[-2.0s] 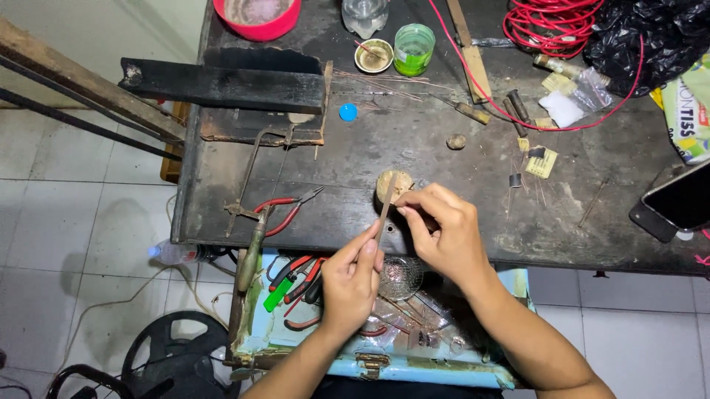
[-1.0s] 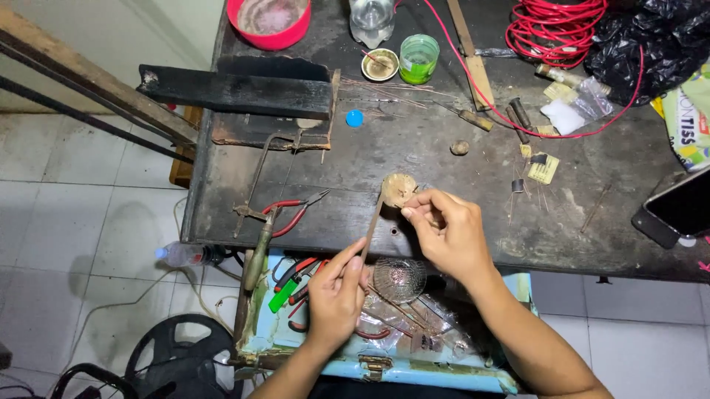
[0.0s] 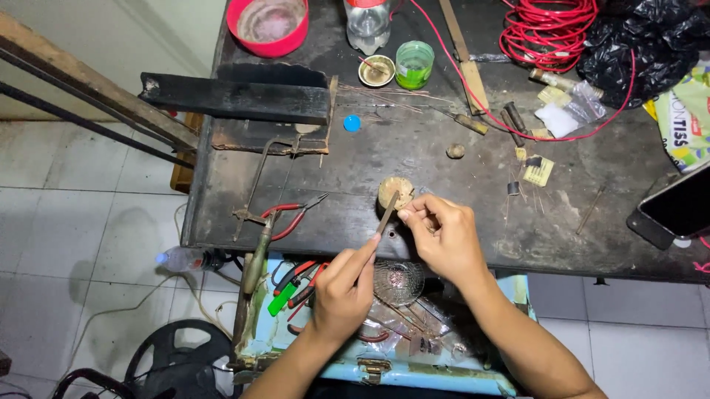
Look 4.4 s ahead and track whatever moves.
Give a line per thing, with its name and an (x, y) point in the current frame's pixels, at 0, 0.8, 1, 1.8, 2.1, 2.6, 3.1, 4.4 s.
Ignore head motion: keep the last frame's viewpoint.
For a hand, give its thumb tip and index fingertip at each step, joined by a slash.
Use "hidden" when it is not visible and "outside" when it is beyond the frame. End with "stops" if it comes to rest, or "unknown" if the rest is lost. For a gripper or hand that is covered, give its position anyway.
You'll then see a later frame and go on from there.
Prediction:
flat metal hand file: (386, 217) (391, 208) (391, 196) (379, 223) (414, 253) (395, 235) (375, 221) (366, 216)
tiny copper piece: (397, 211) (398, 205) (400, 206) (389, 261) hidden hidden hidden hidden
tiny copper piece: hidden hidden hidden hidden hidden (452, 213) hidden (382, 249)
left hand: (369, 257)/(376, 236) (377, 248)/(387, 227) (377, 233)/(387, 213) (373, 261)/(379, 261) (394, 286)/(404, 280) (383, 272)/(392, 259) (383, 258)/(385, 250) (371, 250)/(379, 248)
right hand: (405, 213)/(410, 220) (407, 210)/(405, 219) (409, 208)/(406, 219) (401, 257)/(401, 265) (466, 212)/(459, 204) (462, 215)/(457, 212) (420, 237)/(412, 235) (392, 253)/(389, 249)

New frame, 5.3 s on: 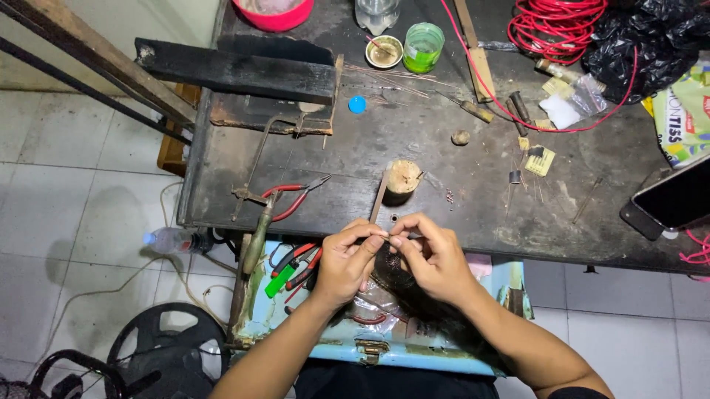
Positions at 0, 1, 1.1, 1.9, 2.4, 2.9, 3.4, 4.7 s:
flat metal hand file: (378, 202) (386, 213) (387, 210) (393, 195) (387, 206) (393, 193) (394, 193) (399, 197)
tiny copper piece: (387, 237) (405, 193) stops
left hand: (379, 237)/(387, 235) (369, 244)/(378, 222) (372, 239)/(379, 217) (378, 223)/(387, 203) (371, 238)/(379, 216) (380, 215)/(389, 196) (380, 217)/(390, 198) (389, 233)/(398, 212)
right hand: (398, 238)/(395, 237) (415, 195)/(408, 195) (415, 195)/(409, 196) (412, 195)/(404, 194) (414, 194)/(410, 195) (413, 195)/(406, 194) (412, 196)/(406, 194) (416, 198)/(415, 200)

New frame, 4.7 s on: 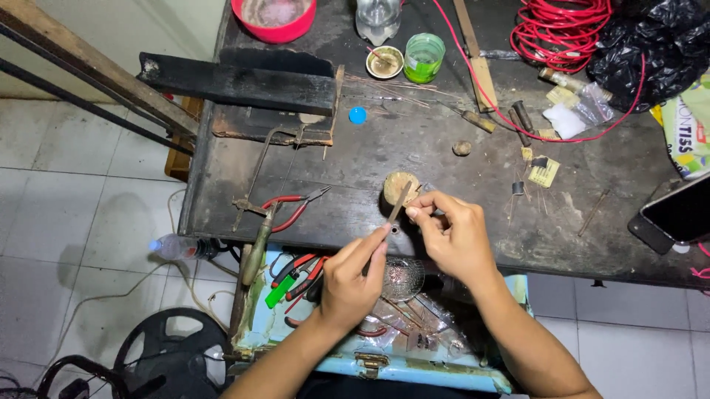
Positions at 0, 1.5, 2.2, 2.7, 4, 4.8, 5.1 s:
flat metal hand file: (396, 209) (416, 207) (424, 214) (409, 209) (388, 221) (390, 216) (397, 200)
tiny copper piece: (405, 207) (419, 258) (421, 266) (422, 262) (399, 205) stops
left hand: (386, 246)/(395, 225) (414, 255)/(425, 251) (414, 259)/(432, 258) (406, 258)/(420, 230) (371, 248)/(381, 227) (377, 246)/(388, 223) (383, 222)/(394, 200)
right hand: (415, 210)/(414, 212) (415, 270)/(424, 264) (408, 282)/(433, 274) (412, 278)/(431, 267) (408, 207)/(408, 206) stops

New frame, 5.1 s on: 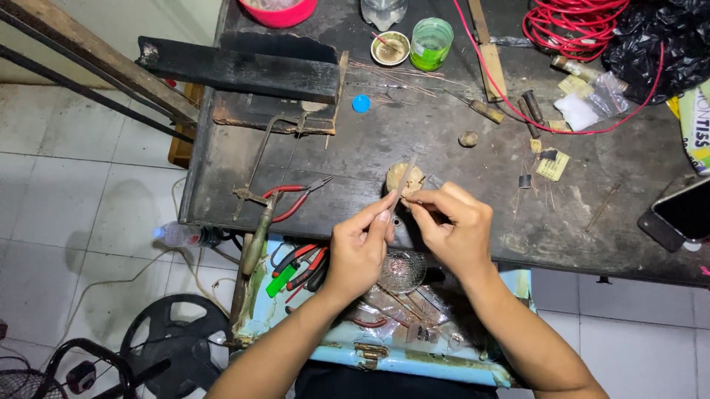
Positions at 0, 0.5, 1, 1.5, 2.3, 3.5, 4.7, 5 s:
flat metal hand file: (399, 192) (398, 198) (416, 204) (421, 205) (426, 210) (388, 213) (393, 199) (393, 205)
tiny copper piece: (402, 197) (412, 236) (420, 251) (421, 253) (420, 256) (409, 202) (401, 199) (402, 200)
left hand: (385, 214)/(397, 192) (408, 236)/(413, 224) (412, 248)/(420, 240) (408, 249)/(422, 239) (411, 249)/(427, 248) (371, 246)/(382, 219) (377, 226)/(389, 204) (379, 232)/(389, 211)
right hand: (410, 200)/(409, 201) (409, 241)/(412, 238) (412, 262)/(424, 249) (411, 265)/(425, 252) (401, 271)/(427, 259) (417, 205)/(415, 204) (411, 202)/(406, 199) (411, 201)/(407, 201)

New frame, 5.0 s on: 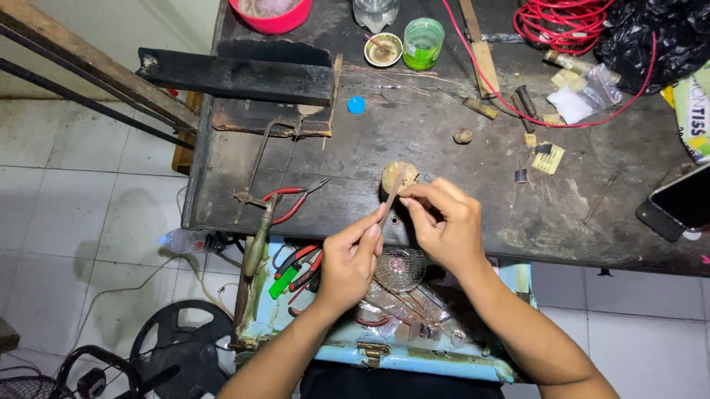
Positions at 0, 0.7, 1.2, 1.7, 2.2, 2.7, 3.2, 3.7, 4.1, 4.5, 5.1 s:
flat metal hand file: (389, 202) (394, 200) (400, 198) (391, 203) (381, 218) (390, 201) (382, 211) (387, 216) (411, 236) (411, 232) (386, 214)
tiny copper piece: (398, 196) (408, 243) (413, 245) (412, 228) (398, 195) (398, 195) (389, 248) hidden hidden hidden hidden
tiny copper piece: hidden hidden hidden hidden hidden hidden hidden hidden hidden (453, 207) (418, 222)
left hand: (376, 228)/(386, 208) (404, 249)/(407, 236) (407, 247)/(412, 238) (374, 242)/(377, 204) (364, 249)/(375, 225) (377, 229)/(386, 208) (381, 246)/(383, 247) (390, 255)/(395, 255) (405, 271)/(409, 272) (399, 268)/(407, 270) (391, 252)/(396, 248)
right hand: (407, 197)/(402, 196) (415, 246)/(413, 247) (414, 254)/(416, 247) (414, 235)/(414, 231) (405, 198)/(402, 195) (408, 196)/(402, 195) (397, 248)/(394, 248) (432, 259)/(428, 257) (467, 218)/(464, 215) (462, 216)/(458, 209) (454, 217)/(446, 212)

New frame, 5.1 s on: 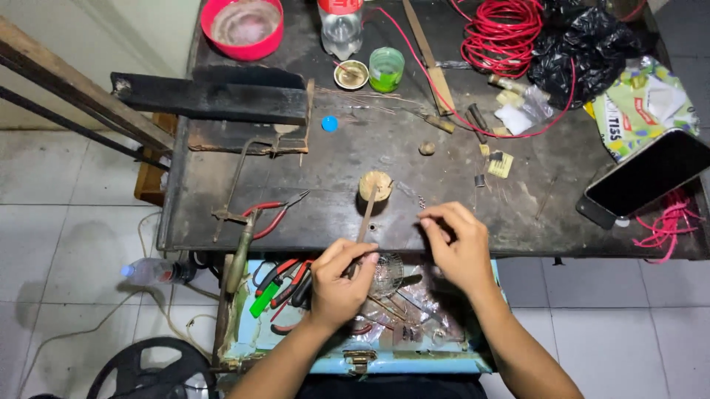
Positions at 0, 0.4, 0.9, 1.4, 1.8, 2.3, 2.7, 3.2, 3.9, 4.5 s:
flat metal hand file: (366, 218) (349, 198) (362, 194) (357, 200) (361, 224) (365, 214) (367, 206) (368, 198) (363, 204) (368, 204)
tiny copper piece: (396, 224) (368, 235) (376, 236) (376, 228) (377, 201) stops
left hand: (373, 254)/(378, 250) (364, 238)/(363, 234) (368, 237)/(371, 234) (367, 236)/(367, 220) (347, 254)/(356, 233) (353, 243)/(359, 223) (356, 235)/(362, 215) (358, 220)/(366, 200) (353, 228)/(361, 206) (355, 229)/(365, 210)
right hand: (427, 219)/(420, 215) (380, 236)/(369, 237) (382, 235)/(381, 235) (384, 227)/(381, 227) (384, 204)/(380, 202) (383, 202)/(378, 203) (384, 201)/(377, 202) (382, 201)/(377, 201) (384, 203)/(383, 203) (382, 204)/(384, 205)

